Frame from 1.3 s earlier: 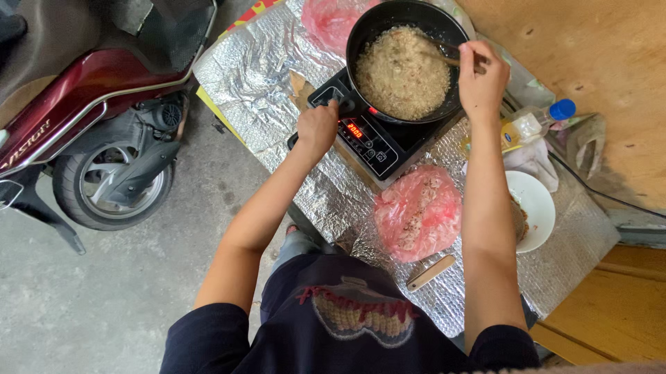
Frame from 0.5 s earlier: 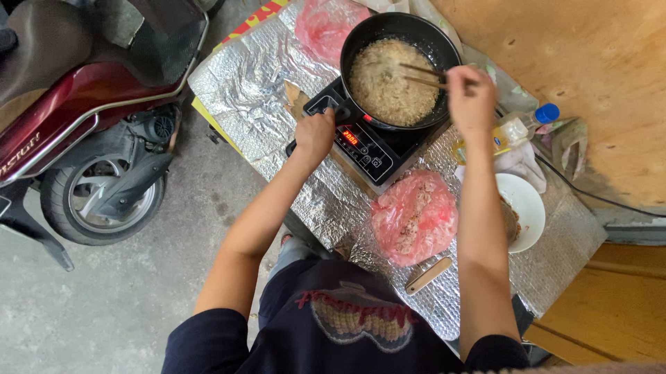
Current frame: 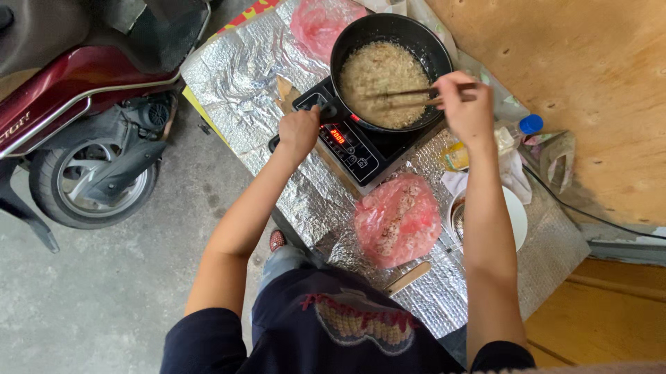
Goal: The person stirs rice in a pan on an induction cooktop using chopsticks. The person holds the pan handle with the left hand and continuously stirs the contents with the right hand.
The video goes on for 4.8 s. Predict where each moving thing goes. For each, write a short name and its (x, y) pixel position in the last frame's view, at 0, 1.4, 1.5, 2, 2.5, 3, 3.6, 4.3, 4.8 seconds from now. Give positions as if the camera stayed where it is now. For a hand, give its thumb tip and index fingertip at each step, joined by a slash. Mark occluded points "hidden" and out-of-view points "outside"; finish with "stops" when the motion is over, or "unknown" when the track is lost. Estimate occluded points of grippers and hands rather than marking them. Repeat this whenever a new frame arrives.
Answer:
pair of wooden chopsticks: (421, 98) (431, 103) (423, 95) (460, 88) (403, 93) (428, 81) (426, 65) (418, 59) (463, 76)
right hand: (444, 81)/(437, 88) (443, 91)/(444, 94) (442, 86)/(438, 91) (483, 67)/(477, 74) (437, 81)/(429, 85) (443, 85)/(439, 88) (454, 62)/(449, 64) (451, 46)/(437, 53) (482, 66)/(476, 69)

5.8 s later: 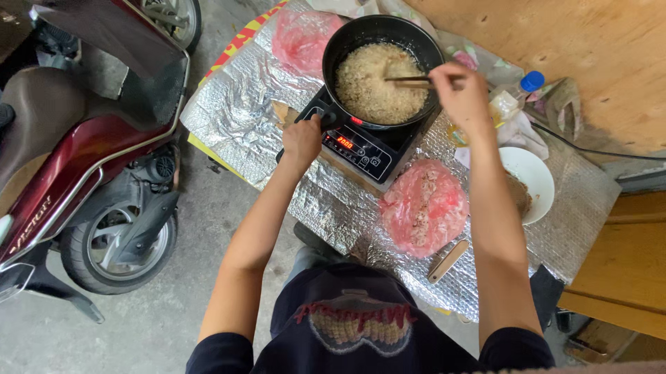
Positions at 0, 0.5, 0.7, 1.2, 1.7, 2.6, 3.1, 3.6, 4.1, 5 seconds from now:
pair of wooden chopsticks: (425, 81) (416, 80) (399, 90) (429, 77) (419, 81) (435, 59) (440, 57) (426, 74) (448, 72) (439, 56)
right hand: (437, 71)/(435, 73) (433, 64)/(428, 71) (419, 75)/(414, 78) (447, 63)/(442, 65) (439, 61)/(430, 70) (455, 46)/(449, 50) (476, 29)/(466, 38) (455, 51)/(446, 61) (465, 57)/(457, 60) (454, 46)/(452, 49)

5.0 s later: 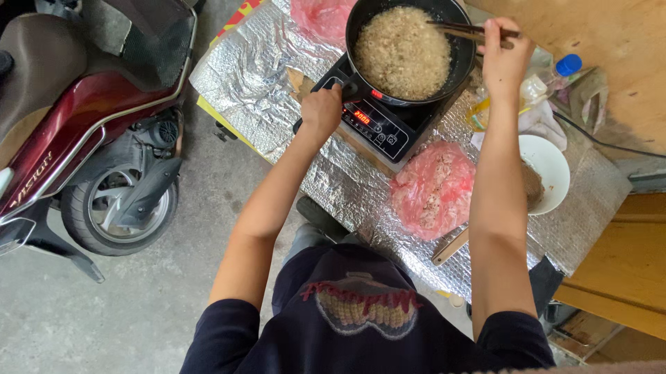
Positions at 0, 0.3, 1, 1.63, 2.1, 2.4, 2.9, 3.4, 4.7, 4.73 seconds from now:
pair of wooden chopsticks: (472, 32) (451, 33) (427, 17) (479, 36) (412, 54) (460, 33) (432, 64) (461, 61) (480, 45) (479, 47)
right hand: (491, 22)/(487, 25) (483, 15)/(473, 23) outside/(448, 3) (492, 18)/(487, 25) (432, 31)/(427, 37) (468, 19)/(468, 21) (465, 40)/(457, 44) (475, 40)/(475, 42) (498, 35)/(491, 36) (494, 37)/(488, 38)

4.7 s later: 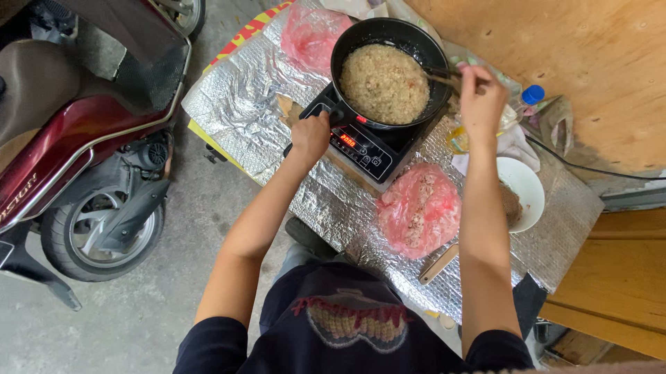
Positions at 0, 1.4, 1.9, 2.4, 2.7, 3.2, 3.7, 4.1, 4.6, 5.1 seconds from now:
pair of wooden chopsticks: (455, 79) (451, 73) (432, 61) (418, 58) (449, 51) (406, 79) (422, 70) (390, 77) (422, 78) (440, 76)
right hand: (467, 71)/(463, 70) (474, 62)/(465, 64) (461, 44)/(453, 50) (443, 43)/(435, 49) (462, 34)/(458, 42) (432, 54)/(427, 59) (433, 59)/(432, 64) (404, 63)/(404, 70) (438, 67)/(437, 71) (457, 66)/(454, 69)

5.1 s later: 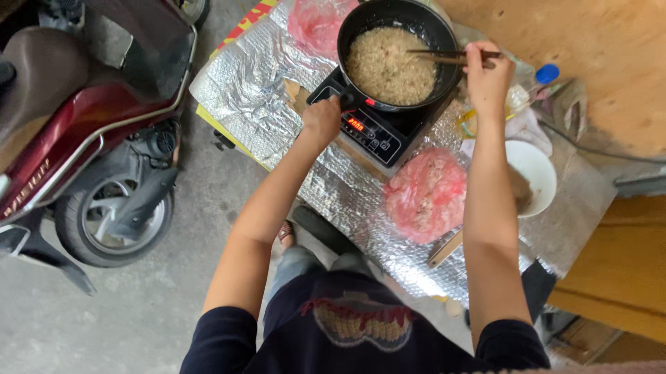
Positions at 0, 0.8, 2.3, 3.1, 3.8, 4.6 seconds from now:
pair of wooden chopsticks: (454, 57) (453, 75) (442, 84) (435, 82) (437, 37) (417, 31)
left hand: (331, 111)/(331, 106) (333, 102)/(332, 103) (329, 96)/(333, 91) (330, 96)/(333, 92) (330, 94)/(333, 90) (333, 91)/(331, 92)
right hand: (472, 46)/(469, 49) (463, 69)/(462, 70) (454, 86)/(452, 87) (429, 88)/(432, 89) (447, 37)/(448, 38) (438, 13)/(439, 31)

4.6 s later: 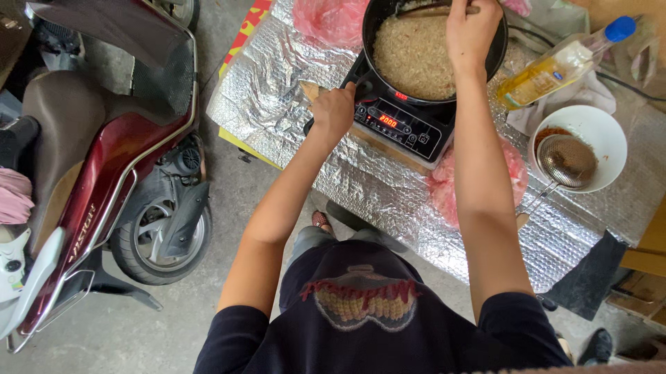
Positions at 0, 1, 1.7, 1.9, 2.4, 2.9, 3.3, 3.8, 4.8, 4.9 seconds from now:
pair of wooden chopsticks: (435, 9) (434, 34) (484, 62) (456, 84) (485, 80) (484, 80) (491, 69) (484, 54) (458, 44) (474, 44)
right hand: outside/(462, 3) (462, 19)/(456, 22) (505, 55)/(500, 57) (485, 69)/(478, 71) (494, 77)/(495, 75) (511, 62)/(504, 63) (507, 48)/(508, 52) (510, 39)/(501, 43) (486, 31)/(480, 33) (503, 26)/(494, 28)

